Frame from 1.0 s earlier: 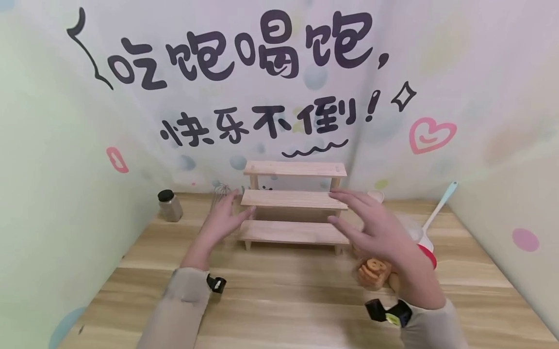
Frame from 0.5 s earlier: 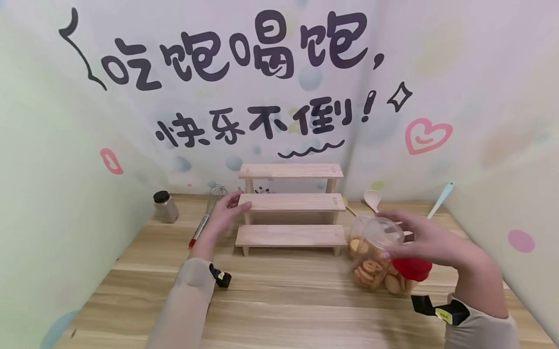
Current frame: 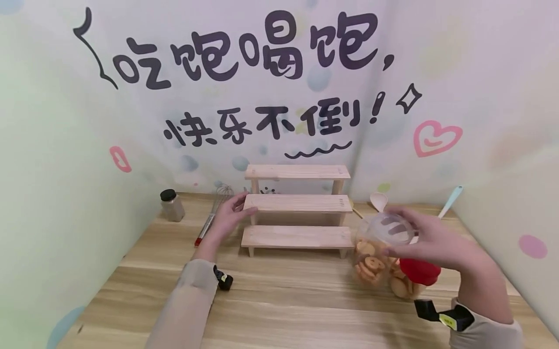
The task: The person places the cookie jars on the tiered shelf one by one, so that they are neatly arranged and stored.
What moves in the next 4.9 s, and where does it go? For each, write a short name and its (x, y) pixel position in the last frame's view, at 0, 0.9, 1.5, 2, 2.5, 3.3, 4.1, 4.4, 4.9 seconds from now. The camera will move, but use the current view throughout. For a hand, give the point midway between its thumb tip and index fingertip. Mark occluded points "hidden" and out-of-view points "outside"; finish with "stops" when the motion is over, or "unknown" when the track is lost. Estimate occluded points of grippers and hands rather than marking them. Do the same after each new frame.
tall clear cookie jar: (380, 252) (345, 223) (295, 162) (273, 162) (269, 163) (264, 163) (268, 154) (272, 150) (275, 147)
right hand: (381, 232) (369, 211) (324, 155) (290, 152) (277, 155) (268, 159) (272, 163) (275, 169) (282, 169)

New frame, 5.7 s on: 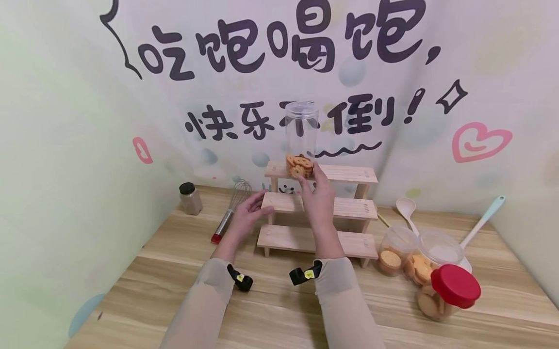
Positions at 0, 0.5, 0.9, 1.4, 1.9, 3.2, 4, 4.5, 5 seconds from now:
red-lidded cookie jar: (445, 293) (445, 293) (445, 293) (445, 293) (445, 293) (448, 296) (434, 299) (426, 296) (422, 297)
right hand: (307, 169) (306, 170) (306, 170) (309, 166) (327, 182) (452, 281) (438, 292) (431, 292) (427, 295)

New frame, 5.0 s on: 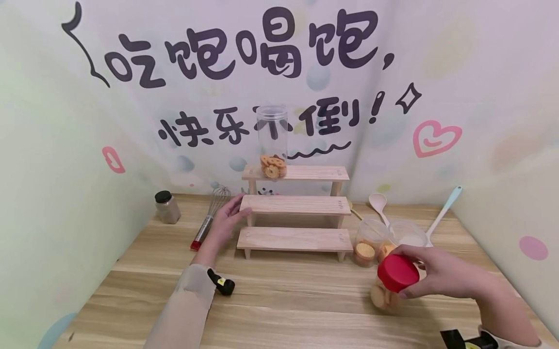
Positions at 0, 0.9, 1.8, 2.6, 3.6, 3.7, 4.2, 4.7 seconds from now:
red-lidded cookie jar: (391, 283) (387, 284) (346, 219) (333, 161) (327, 160) (327, 161) (327, 162) (324, 164)
right hand: (394, 280) (389, 277) (355, 216) (340, 156) (331, 152) (331, 153) (329, 153) (325, 156)

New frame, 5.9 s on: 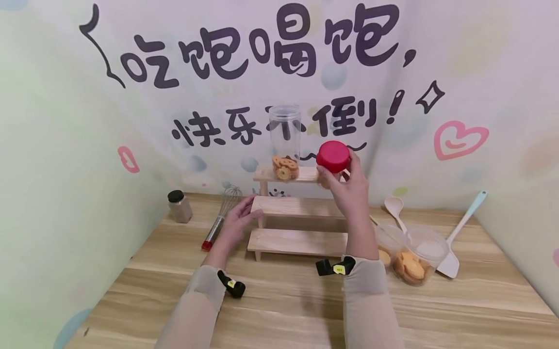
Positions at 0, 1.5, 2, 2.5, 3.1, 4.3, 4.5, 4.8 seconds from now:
red-lidded cookie jar: (332, 165) (330, 159) (329, 158) (324, 155) stops
right hand: (330, 157) (330, 166) (331, 167) (330, 168) (329, 167) (340, 165) (345, 179) (355, 199)

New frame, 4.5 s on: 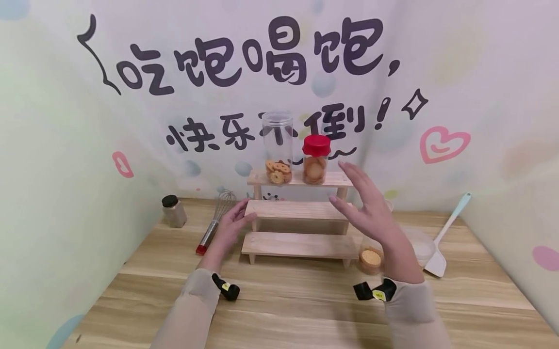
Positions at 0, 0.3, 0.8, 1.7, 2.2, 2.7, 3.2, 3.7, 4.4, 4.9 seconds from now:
small clear cookie jar: (372, 254) (372, 254) (372, 254) (374, 249) (374, 247) (374, 246) (374, 247) (378, 239) (379, 233) (375, 230)
right hand: (334, 182) (345, 200) (367, 226) (368, 239) (367, 239) (368, 237) (368, 238) (373, 230) (375, 225) (372, 224)

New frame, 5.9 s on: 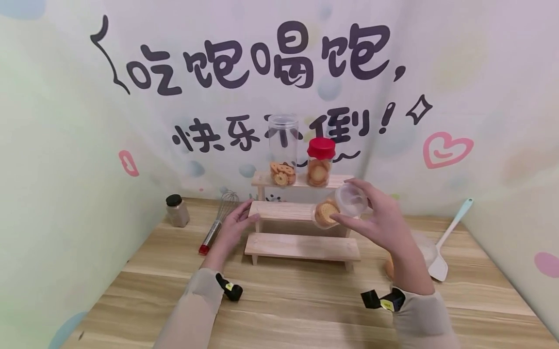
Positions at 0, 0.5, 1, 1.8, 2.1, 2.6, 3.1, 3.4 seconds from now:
small clear cookie jar: (340, 207) (325, 199) (314, 193) (299, 198) (299, 198) (296, 198) (293, 198) (286, 200)
right hand: (340, 202) (325, 196) (312, 186) (296, 190) (297, 190) (293, 189) (289, 189) (281, 193)

